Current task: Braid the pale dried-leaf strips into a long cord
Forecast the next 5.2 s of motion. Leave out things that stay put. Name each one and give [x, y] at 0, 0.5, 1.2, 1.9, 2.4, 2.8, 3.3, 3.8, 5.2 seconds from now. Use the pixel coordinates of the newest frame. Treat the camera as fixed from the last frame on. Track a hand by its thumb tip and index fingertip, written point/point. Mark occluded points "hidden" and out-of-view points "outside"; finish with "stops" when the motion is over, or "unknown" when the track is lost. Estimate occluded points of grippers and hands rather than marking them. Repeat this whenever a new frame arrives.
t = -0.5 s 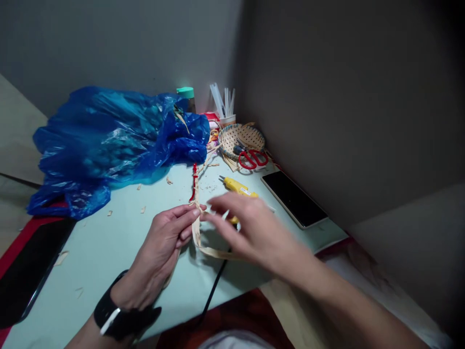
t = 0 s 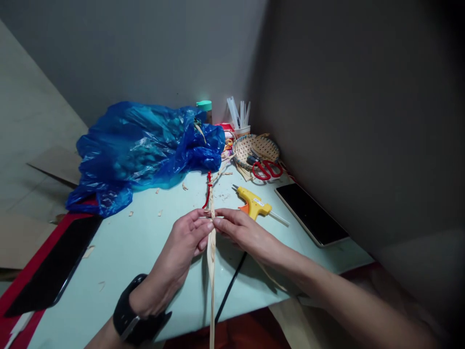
pale dried-leaf braid: [212, 213] [211, 217] [215, 214] [214, 219] [216, 224] [212, 221] [209, 222] [211, 226] [213, 225]
left hand: [220, 219]/[216, 212] [211, 235]/[212, 234] [214, 221]/[215, 221] [219, 227]/[217, 237] [217, 231]/[215, 242] [218, 232]/[215, 240] [215, 233]/[217, 235] [208, 241]/[208, 258] [219, 233]/[215, 254]
right hand: [213, 219]/[214, 231] [214, 222]/[218, 242] [214, 222]/[210, 241] [218, 228]/[212, 213] [237, 258]/[225, 251] [215, 268]/[207, 256] [214, 230]/[214, 243] [214, 233]/[222, 253] [223, 245]/[224, 256]

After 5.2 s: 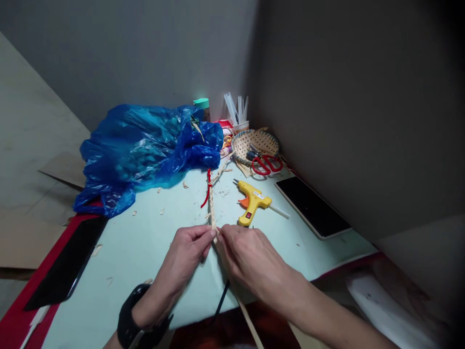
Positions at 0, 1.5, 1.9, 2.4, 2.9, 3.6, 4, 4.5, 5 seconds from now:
left hand: [219, 228]/[215, 249] [213, 232]/[214, 219] [205, 246]/[205, 260] [216, 259]/[220, 265] [221, 232]/[221, 230] [216, 233]/[220, 232] [219, 240]/[220, 228] [211, 236]/[210, 247] [225, 266]/[232, 257]
right hand: [223, 240]/[224, 250] [210, 230]/[218, 251] [213, 229]/[215, 251] [216, 229]/[219, 249] [219, 237]/[219, 251] [219, 268]/[212, 250] [213, 232]/[212, 242] [214, 232]/[230, 249] [216, 237]/[213, 256]

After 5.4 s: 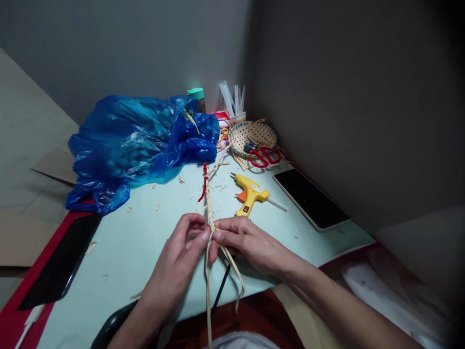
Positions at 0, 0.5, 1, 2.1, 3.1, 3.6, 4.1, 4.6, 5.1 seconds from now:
left hand: [211, 230]/[212, 229] [220, 228]/[221, 227] [220, 231]/[219, 238] [215, 243]/[216, 228] [221, 267]/[227, 258] [214, 233]/[205, 216] [213, 234]/[210, 232] [217, 238]/[212, 243] [213, 236]/[208, 236]
right hand: [213, 234]/[213, 259] [216, 236]/[212, 245] [224, 236]/[227, 248] [207, 230]/[213, 247] [209, 236]/[204, 252] [214, 237]/[201, 243] [216, 240]/[213, 248] [223, 245]/[224, 255] [211, 273]/[213, 264]

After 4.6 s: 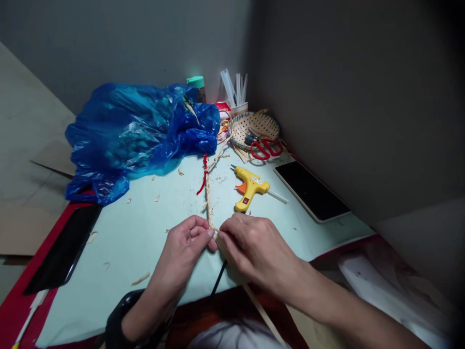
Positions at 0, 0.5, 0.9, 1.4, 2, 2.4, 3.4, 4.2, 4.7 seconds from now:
pale dried-leaf braid: [210, 218] [206, 218] [208, 218] [208, 219] [210, 218] [211, 219] [209, 220] [208, 223] [202, 223]
left hand: [216, 228]/[212, 233] [212, 226]/[208, 226] [215, 231]/[208, 229] [203, 244]/[201, 258] [222, 267]/[224, 268] [216, 242]/[216, 235] [211, 225]/[210, 232] [213, 234]/[207, 244] [208, 234]/[203, 236]
right hand: [222, 234]/[223, 244] [210, 260]/[212, 253] [210, 229]/[210, 236] [211, 229]/[214, 248] [216, 236]/[211, 251] [215, 234]/[209, 244] [213, 237]/[209, 246] [231, 265]/[225, 266] [202, 280]/[204, 280]

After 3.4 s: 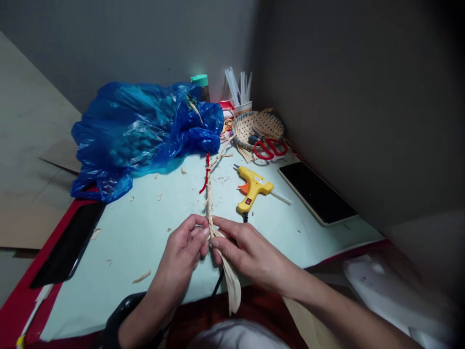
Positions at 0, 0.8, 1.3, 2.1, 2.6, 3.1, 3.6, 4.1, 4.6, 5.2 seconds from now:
pale dried-leaf braid: [211, 220] [209, 223] [203, 223] [206, 211] [200, 209] [197, 205] [187, 206] [195, 204] [188, 199] [190, 201]
red-handled scissors: [266, 146] [266, 146] [266, 146] [266, 146] [266, 146] [260, 141] [273, 132] [232, 205] [238, 210] [223, 214]
left hand: [212, 225]/[212, 232] [215, 235]/[208, 244] [209, 235]/[204, 236] [207, 224]/[203, 227] [205, 225]/[202, 227] [199, 224]/[199, 228] [188, 216]/[190, 223] [193, 212]/[196, 222] [198, 209]/[192, 209] [200, 213]/[188, 218]
right hand: [214, 238]/[210, 247] [232, 267]/[226, 268] [202, 281]/[205, 280] [215, 222]/[209, 223] [245, 172]/[242, 172] [261, 152]/[265, 143] [274, 146]/[278, 127] [244, 221]/[231, 197] [246, 227]/[238, 203] [231, 232]/[221, 217]

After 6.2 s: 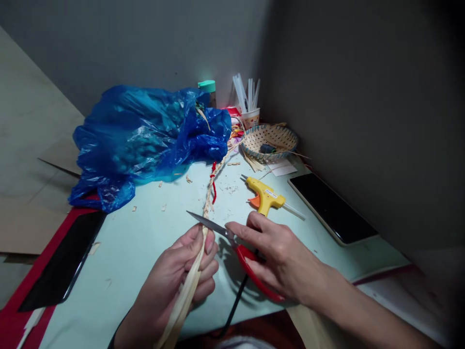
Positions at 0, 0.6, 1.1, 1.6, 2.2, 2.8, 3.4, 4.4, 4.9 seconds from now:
pale dried-leaf braid: [206, 215] [201, 222] [210, 221] [216, 224] [221, 235] [221, 240] [224, 236] [220, 243] [225, 245]
red-handled scissors: [235, 242] [279, 156] [276, 154] [275, 166] stops
left hand: [214, 236]/[206, 241] [209, 239]/[206, 248] [210, 240]/[214, 247] [218, 238]/[223, 235] [227, 259]/[220, 239] [238, 301]/[244, 306] [234, 256]/[233, 247] [231, 268]/[226, 256] [220, 269]/[217, 267]
right hand: [244, 253]/[229, 234] [283, 163]/[285, 158] [281, 155]/[278, 157] [251, 201]/[244, 206] [226, 255]/[228, 273] [226, 262]/[217, 286] [236, 267]/[219, 279] [230, 263]/[226, 270] [225, 261]/[236, 285]

